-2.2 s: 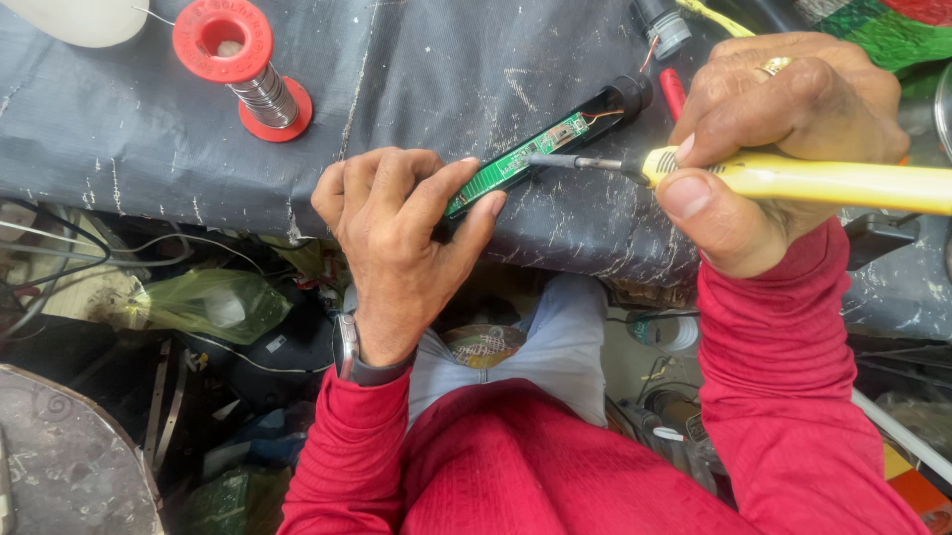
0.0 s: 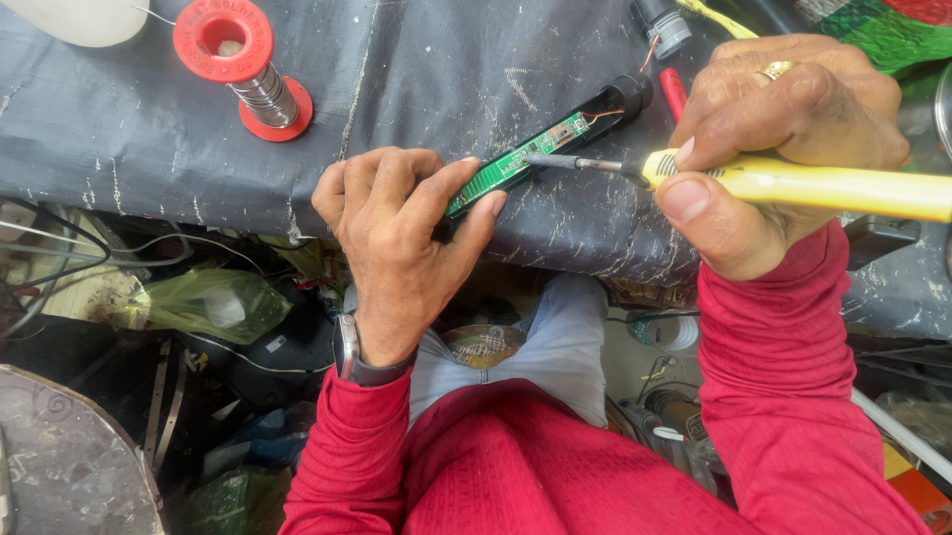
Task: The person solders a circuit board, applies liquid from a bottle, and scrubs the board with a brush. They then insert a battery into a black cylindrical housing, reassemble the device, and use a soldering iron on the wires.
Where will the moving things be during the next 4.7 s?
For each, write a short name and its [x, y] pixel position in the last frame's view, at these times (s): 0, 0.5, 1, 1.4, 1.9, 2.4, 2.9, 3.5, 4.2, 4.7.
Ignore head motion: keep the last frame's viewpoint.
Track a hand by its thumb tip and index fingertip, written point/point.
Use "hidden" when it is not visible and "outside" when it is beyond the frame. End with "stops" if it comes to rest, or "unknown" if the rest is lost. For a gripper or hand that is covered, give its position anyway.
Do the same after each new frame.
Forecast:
yellow soldering iron: [744, 178] [745, 179] [743, 179] [746, 179] [745, 180] [743, 180] [769, 169] [749, 178] outside [904, 293]
right hand: [672, 168]/[703, 134] [671, 172]/[699, 134] [673, 173]/[704, 133] [678, 174]/[706, 135] [671, 179]/[703, 137] [676, 176]/[709, 136] [709, 163]/[746, 120] [682, 176]/[717, 130] outside/[949, 256] unknown

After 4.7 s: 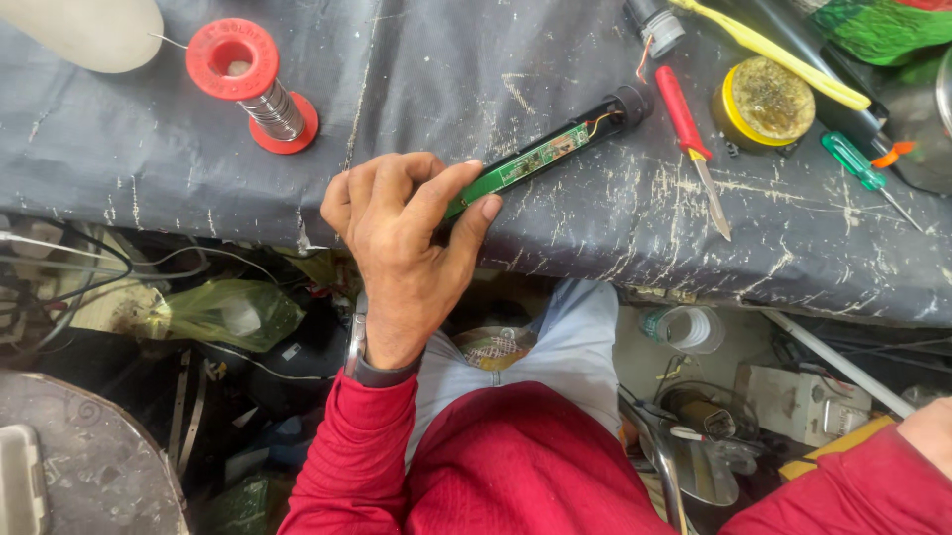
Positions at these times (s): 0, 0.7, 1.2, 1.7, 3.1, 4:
yellow soldering iron: [914, 283] [843, 337] outside outside hidden hidden
black cylindrical housing with green circuit board: [543, 155] [543, 156] [524, 140] [526, 134] [508, 140] [466, 155]
left hand: [494, 200]/[474, 168] [500, 197]/[486, 170] [475, 200]/[459, 162] [495, 187]/[472, 152] [463, 180]/[439, 151] [466, 175]/[435, 147]

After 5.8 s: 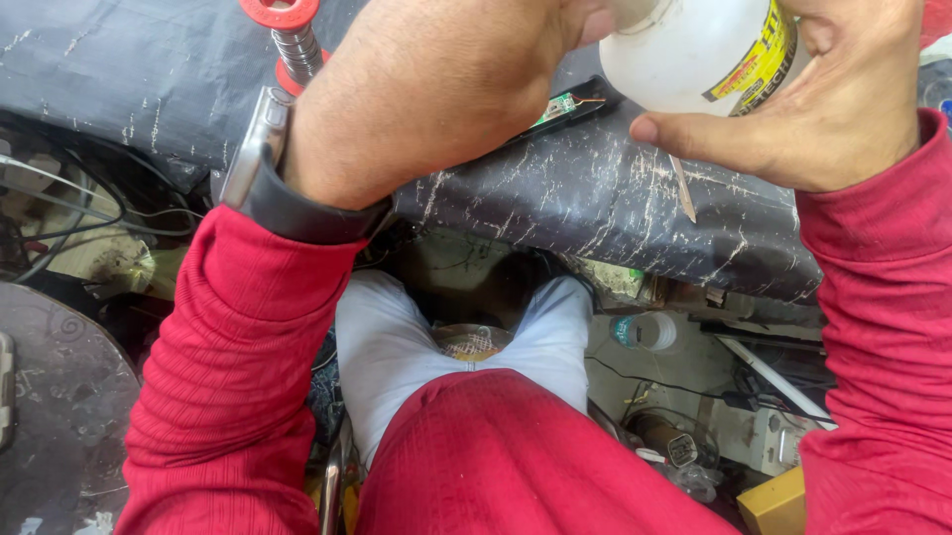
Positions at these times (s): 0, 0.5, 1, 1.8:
white plastic bottle with yellow label: [707, 52] [672, 64] [627, 80] [569, 81]
white bottle cap: [631, 12] [607, 24] [467, 27] [428, 77]
left hand: [556, 38]/[579, 15] [544, 42]/[556, 26] [445, 1]/[445, 8] [410, 42]/[413, 82]
right hand: [652, 134]/[685, 33] [645, 128]/[681, 22] [653, 123]/[654, 32] [667, 105]/[625, 44]

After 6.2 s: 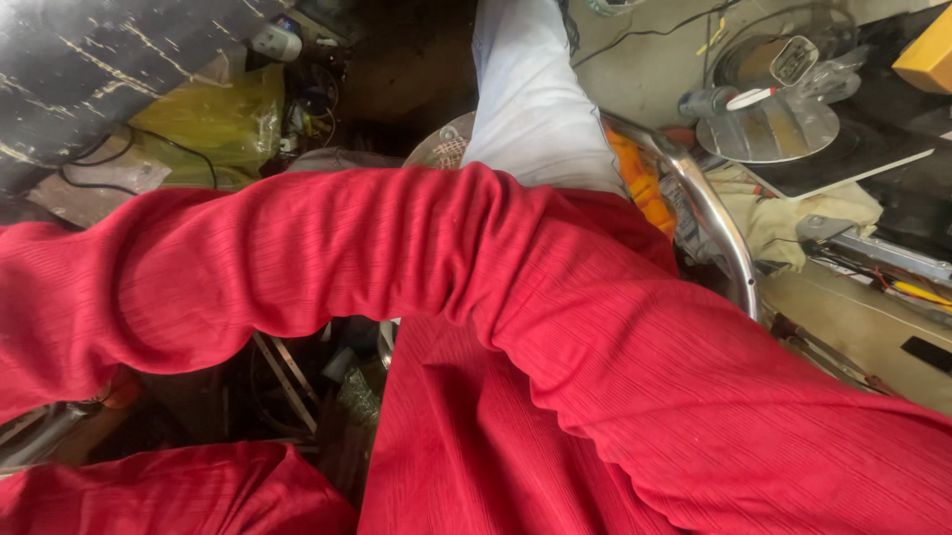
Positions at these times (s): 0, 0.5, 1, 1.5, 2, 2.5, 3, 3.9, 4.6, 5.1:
pink toothbrush: hidden hidden hidden hidden [556, 86] [486, 172] outside outside outside outside

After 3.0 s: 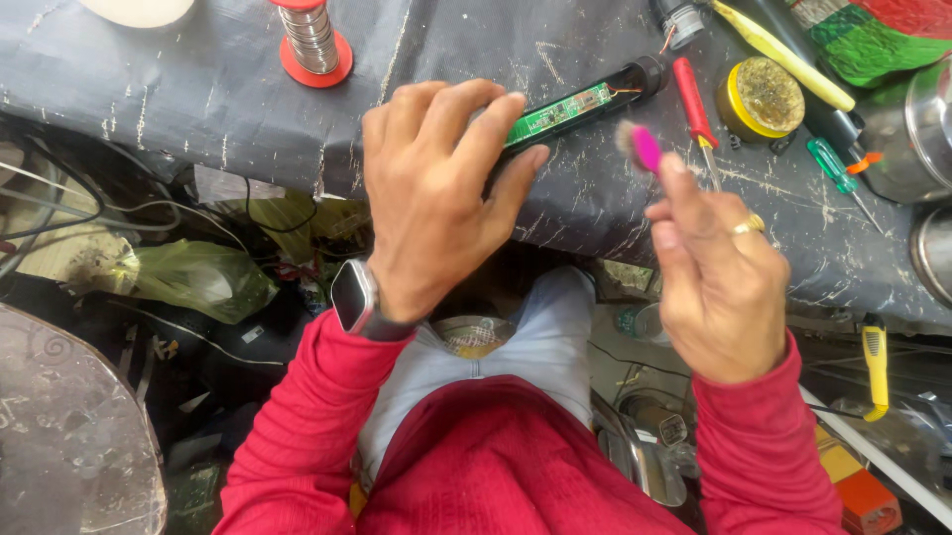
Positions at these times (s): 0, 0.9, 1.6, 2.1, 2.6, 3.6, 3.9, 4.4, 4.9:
black cylindrical housing with green circuit board: [562, 113] [557, 86] [551, 97] [551, 93] [549, 95] [541, 90] [526, 92] [543, 104] [534, 99]
pink toothbrush: [666, 178] [574, 122] [566, 163] [583, 185] [602, 135] [558, 128] [549, 140] [593, 163] [592, 171]
left hand: [531, 156]/[520, 115] [522, 137]/[511, 118] [527, 141]/[513, 119] [515, 150]/[510, 111] [514, 155]/[512, 115] [506, 145]/[507, 117] [494, 145]/[492, 118] [502, 154]/[503, 126] [499, 138]/[493, 122]
right hand: [666, 228]/[670, 165] [601, 168]/[566, 111] [596, 189]/[558, 127] [601, 196]/[563, 136] [612, 185]/[569, 125] [587, 179]/[551, 122] [586, 186]/[542, 129] [606, 198]/[562, 138] [595, 188]/[552, 131]

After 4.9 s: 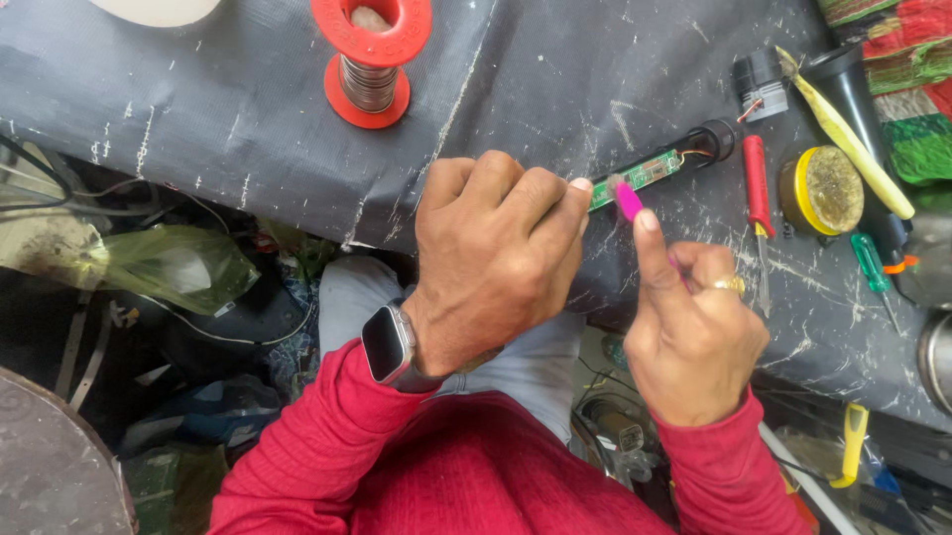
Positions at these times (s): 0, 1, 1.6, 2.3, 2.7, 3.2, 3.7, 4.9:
pink toothbrush: [657, 244] [646, 214] [637, 228] [649, 225] [722, 215] [690, 232] [695, 234] [829, 219]
left hand: [577, 200]/[578, 183] [571, 223]/[591, 187] [569, 218]/[590, 184] [573, 213]/[586, 183] [561, 211]/[588, 182] [565, 210]/[588, 183] [566, 210]/[594, 179] [568, 222]/[590, 167]
right hand: [649, 255]/[628, 193] [656, 252]/[651, 198] [658, 252]/[647, 196] [661, 260]/[653, 201] [704, 242]/[720, 197] [673, 246]/[668, 190] [679, 256]/[680, 199] [810, 251]/[838, 216]

